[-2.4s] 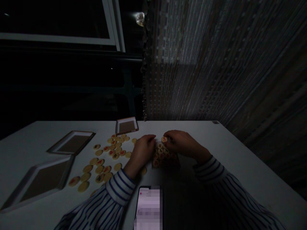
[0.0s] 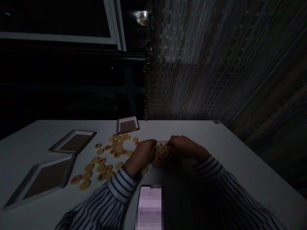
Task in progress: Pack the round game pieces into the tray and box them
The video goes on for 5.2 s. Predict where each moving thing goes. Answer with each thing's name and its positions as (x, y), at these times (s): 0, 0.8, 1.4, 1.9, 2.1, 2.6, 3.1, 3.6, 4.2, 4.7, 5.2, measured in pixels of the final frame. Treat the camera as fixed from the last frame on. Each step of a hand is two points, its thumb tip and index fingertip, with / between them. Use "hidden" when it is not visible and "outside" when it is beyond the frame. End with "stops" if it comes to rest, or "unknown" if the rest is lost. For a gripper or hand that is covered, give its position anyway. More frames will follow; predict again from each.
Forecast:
left hand: (155, 147)/(158, 144) (154, 147)/(158, 144) (154, 144)/(156, 140) (152, 142)/(153, 137) (147, 143)/(149, 139) (114, 145)/(117, 143) (96, 156)/(101, 154) (93, 158)/(101, 155) (104, 172)/(109, 163) (102, 172)/(109, 164) (102, 170)/(108, 166)
right hand: (171, 148)/(170, 148) (171, 148)/(171, 149) (173, 143)/(172, 144) (170, 141)/(171, 143) (169, 140)/(170, 142) (164, 142)/(161, 142) (138, 151)/(136, 150) (109, 163)/(108, 161) (112, 166)/(114, 166) (112, 169)/(112, 165) (111, 170)/(111, 165)

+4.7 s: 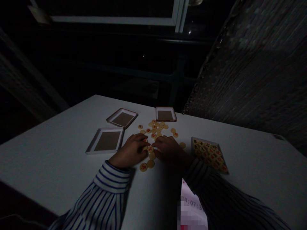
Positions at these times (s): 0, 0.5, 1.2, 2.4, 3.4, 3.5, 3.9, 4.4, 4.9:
round wooden game piece with red character: (151, 149) (151, 148) (154, 148) (153, 142) (170, 143) (175, 143) (192, 141) (197, 144) (199, 147)
left hand: (147, 151)/(151, 146) (147, 149)/(151, 147) (148, 145)/(151, 145) (151, 140)/(153, 139) (169, 142)/(168, 140) (174, 142)/(173, 140) (193, 140)/(190, 137) (196, 143)/(195, 141) (199, 146)/(198, 144)
right hand: (155, 151)/(153, 147) (154, 151)/(153, 147) (154, 150)/(153, 145) (154, 143)/(153, 139) (186, 144)/(182, 137) (191, 143)/(186, 138) (207, 140)/(199, 137) (208, 143)/(201, 142) (204, 147)/(198, 144)

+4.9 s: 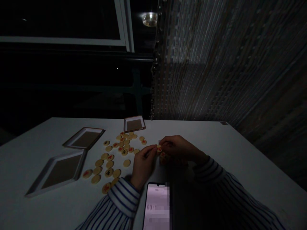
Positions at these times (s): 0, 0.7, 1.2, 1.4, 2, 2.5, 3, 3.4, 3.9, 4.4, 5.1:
round wooden game piece with red character: (159, 149) (160, 151) (160, 151) (159, 150) (159, 151) (159, 152) (158, 149) (159, 150) (158, 149) (156, 148) (162, 142)
right hand: (162, 148)/(159, 147) (163, 149)/(159, 149) (163, 149)/(158, 148) (164, 148)/(159, 146) (162, 150)/(158, 149) (162, 149)/(158, 147) (161, 150)/(158, 147) (161, 150)/(158, 148) (161, 150)/(157, 146) (157, 151)/(155, 145) (164, 146)/(161, 140)

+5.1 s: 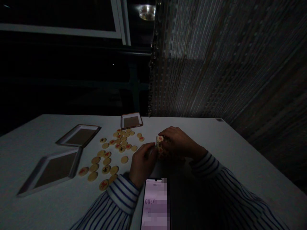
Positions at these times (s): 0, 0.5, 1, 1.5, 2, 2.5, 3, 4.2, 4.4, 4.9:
round wooden game piece with red character: (160, 139) (165, 140) (164, 142) (165, 143) (165, 144) (165, 144) (165, 145) hidden hidden hidden
left hand: (156, 149)/(156, 144) (162, 158)/(163, 147) (162, 159)/(164, 149) (162, 160)/(164, 150) (162, 161)/(163, 151) (161, 161)/(163, 150) (161, 160)/(163, 151) (143, 138)/(141, 134) (144, 139)/(143, 137) (144, 140)/(141, 140)
right hand: (162, 142)/(158, 136) (166, 143)/(163, 138) (166, 144)/(165, 142) (168, 145)/(166, 143) (168, 146)/(168, 146) (169, 146)/(169, 147) (169, 146)/(169, 147) (170, 137)/(166, 136) (170, 136)/(166, 136) (168, 133)/(163, 131)

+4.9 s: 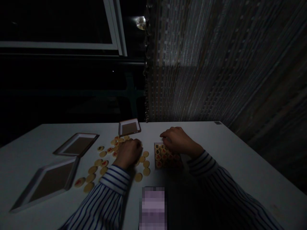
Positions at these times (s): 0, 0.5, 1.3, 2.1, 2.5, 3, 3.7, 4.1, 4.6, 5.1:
round wooden game piece with red character: hidden hidden hidden (144, 140) (147, 140) (148, 139) (152, 142) (154, 140) stops
left hand: (141, 147)/(139, 147) (141, 146)/(138, 148) (141, 145)/(139, 148) (145, 141)/(145, 142) (149, 140)/(149, 138) (151, 140)/(150, 139) (152, 139)/(154, 141) stops
right hand: (164, 139)/(161, 137) (163, 141)/(160, 139) (162, 143)/(158, 141) (162, 142)/(159, 141) (161, 140)/(158, 140) (161, 139)/(158, 139) (159, 141)/(156, 140) (157, 143)/(154, 139) (155, 144)/(153, 139) (155, 145)/(154, 141)

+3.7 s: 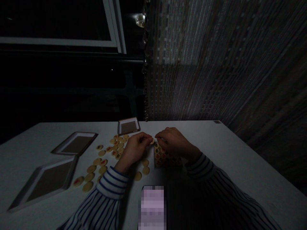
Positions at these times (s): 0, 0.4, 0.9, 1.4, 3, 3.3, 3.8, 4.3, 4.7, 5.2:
round wooden game piece with red character: (152, 141) (153, 139) (153, 139) (154, 141) (158, 148) (158, 148) (158, 149) (158, 149) hidden hidden
left hand: (152, 138)/(153, 140) (151, 137)/(155, 138) (151, 137)/(153, 138) (151, 138)/(154, 139) (151, 147)/(155, 145) stops
right hand: (159, 140)/(156, 139) (157, 141)/(153, 138) (154, 143)/(153, 138) (155, 144)/(154, 140) (159, 150)/(160, 148) (160, 149)/(160, 148) (160, 151)/(161, 150) (161, 150)/(161, 150) (161, 145)/(161, 146) (164, 138)/(165, 139)

